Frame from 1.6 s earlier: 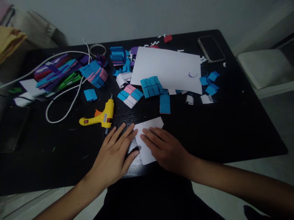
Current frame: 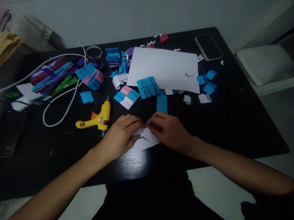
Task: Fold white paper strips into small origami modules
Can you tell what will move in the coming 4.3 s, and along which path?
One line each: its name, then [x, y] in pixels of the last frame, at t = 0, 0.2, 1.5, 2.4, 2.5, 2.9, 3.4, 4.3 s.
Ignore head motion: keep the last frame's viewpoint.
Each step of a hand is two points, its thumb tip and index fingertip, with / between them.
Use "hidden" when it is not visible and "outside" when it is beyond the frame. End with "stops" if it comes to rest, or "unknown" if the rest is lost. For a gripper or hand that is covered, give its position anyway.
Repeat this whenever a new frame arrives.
left hand: [141, 132]/[146, 128] [141, 140]/[148, 131] [127, 144]/[132, 133] [145, 133]/[141, 125] [144, 132]/[141, 125] [143, 132]/[140, 132] [143, 131]/[142, 134] [136, 126]/[135, 127]
right hand: [150, 125]/[146, 125] [151, 130]/[147, 128] [152, 132]/[147, 127] [149, 131]/[149, 129] [149, 130]/[149, 126] [146, 133]/[143, 128] [146, 132]/[144, 130] [147, 131]/[148, 130]

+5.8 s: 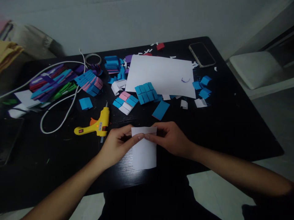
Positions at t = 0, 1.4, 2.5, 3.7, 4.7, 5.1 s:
folded white paper: [144, 148] [143, 120] [127, 120] [125, 121] [128, 118] [128, 118]
left hand: [143, 136]/[143, 139] [128, 128]/[130, 127] [131, 124]/[126, 111] [132, 125]/[119, 113] [133, 131]/[134, 127] [132, 129]/[135, 126]
right hand: [144, 137]/[147, 138] [148, 131]/[148, 119] [138, 126]/[138, 117] [137, 124]/[137, 120] stops

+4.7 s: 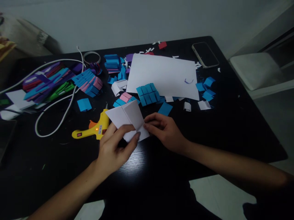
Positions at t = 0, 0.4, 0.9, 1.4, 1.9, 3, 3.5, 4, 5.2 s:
folded white paper: [130, 121] [130, 122] [131, 123] [139, 126] [143, 127] [131, 120] [133, 124] [137, 124] [143, 131]
left hand: [135, 135]/[136, 131] [134, 133]/[137, 130] [134, 133]/[135, 126] [134, 134]/[140, 129] [132, 134]/[122, 131] [130, 128]/[113, 115] [134, 131]/[133, 131] [135, 136]/[142, 129] [138, 133]/[136, 124]
right hand: [142, 126]/[144, 123] [141, 127]/[142, 124] [140, 131]/[142, 127] [140, 136]/[143, 123] [142, 131]/[143, 118] [140, 131]/[140, 121] [139, 133]/[142, 128] [143, 127]/[143, 121] [141, 126]/[141, 123]

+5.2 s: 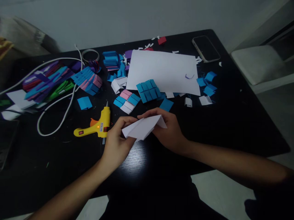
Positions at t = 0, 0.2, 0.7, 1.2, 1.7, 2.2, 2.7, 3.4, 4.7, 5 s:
folded white paper: [144, 128] [142, 125] [133, 124] [147, 126] [145, 154] [145, 156] [152, 156] [146, 145] [150, 148] [149, 149]
flat blue paper rectangle: [166, 106] [166, 106] [166, 106] [166, 106] [166, 106] [166, 106] [166, 106] [163, 98] [170, 102] [170, 102]
left hand: [139, 130]/[136, 121] [139, 128]/[137, 124] [140, 125]/[131, 120] [118, 136]/[128, 108] [140, 146]/[139, 133] [137, 142]/[133, 137] [128, 156]/[147, 144] [140, 145]/[138, 135] [131, 146]/[139, 146] [134, 146]/[139, 147]
right hand: [142, 122]/[142, 119] [140, 124]/[140, 117] [139, 128]/[139, 116] [147, 117]/[144, 108] [143, 139]/[140, 131] [146, 144]/[139, 130] [146, 142]/[141, 129] [156, 117]/[156, 108] [148, 139]/[142, 132] [146, 146]/[142, 138]

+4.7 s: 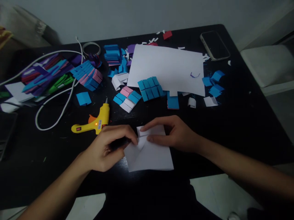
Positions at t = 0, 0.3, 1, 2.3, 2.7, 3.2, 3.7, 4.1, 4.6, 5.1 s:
left hand: [129, 146]/[137, 147] [133, 146]/[137, 147] [132, 147]/[141, 144] [137, 155]/[140, 137] [133, 156]/[140, 142] [131, 156]/[138, 141] [133, 159]/[139, 143] [129, 158]/[139, 144] stops
right hand: [147, 140]/[141, 132] [145, 147]/[141, 138] [145, 145]/[141, 137] [147, 138]/[146, 133] [147, 139]/[147, 134] [147, 138]/[146, 134] [145, 138]/[145, 135] [148, 136]/[145, 135] [152, 139]/[146, 135] [147, 141]/[145, 135]

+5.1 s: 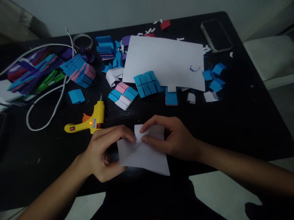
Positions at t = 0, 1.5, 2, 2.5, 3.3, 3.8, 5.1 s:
folded white paper: [146, 151] [145, 153] [144, 151] [144, 151] [144, 149] [146, 157] [152, 164]
left hand: [125, 158]/[135, 144] [130, 159]/[138, 142] [129, 157]/[137, 141] [128, 157]/[138, 142] [125, 158]/[136, 143] [130, 164]/[141, 147] [135, 162]/[149, 153]
right hand: [144, 140]/[142, 134] [144, 141]/[142, 133] [143, 140]/[142, 132] [143, 140]/[141, 132] [150, 136]/[140, 128] [147, 145]/[138, 133] [144, 155]/[138, 138]

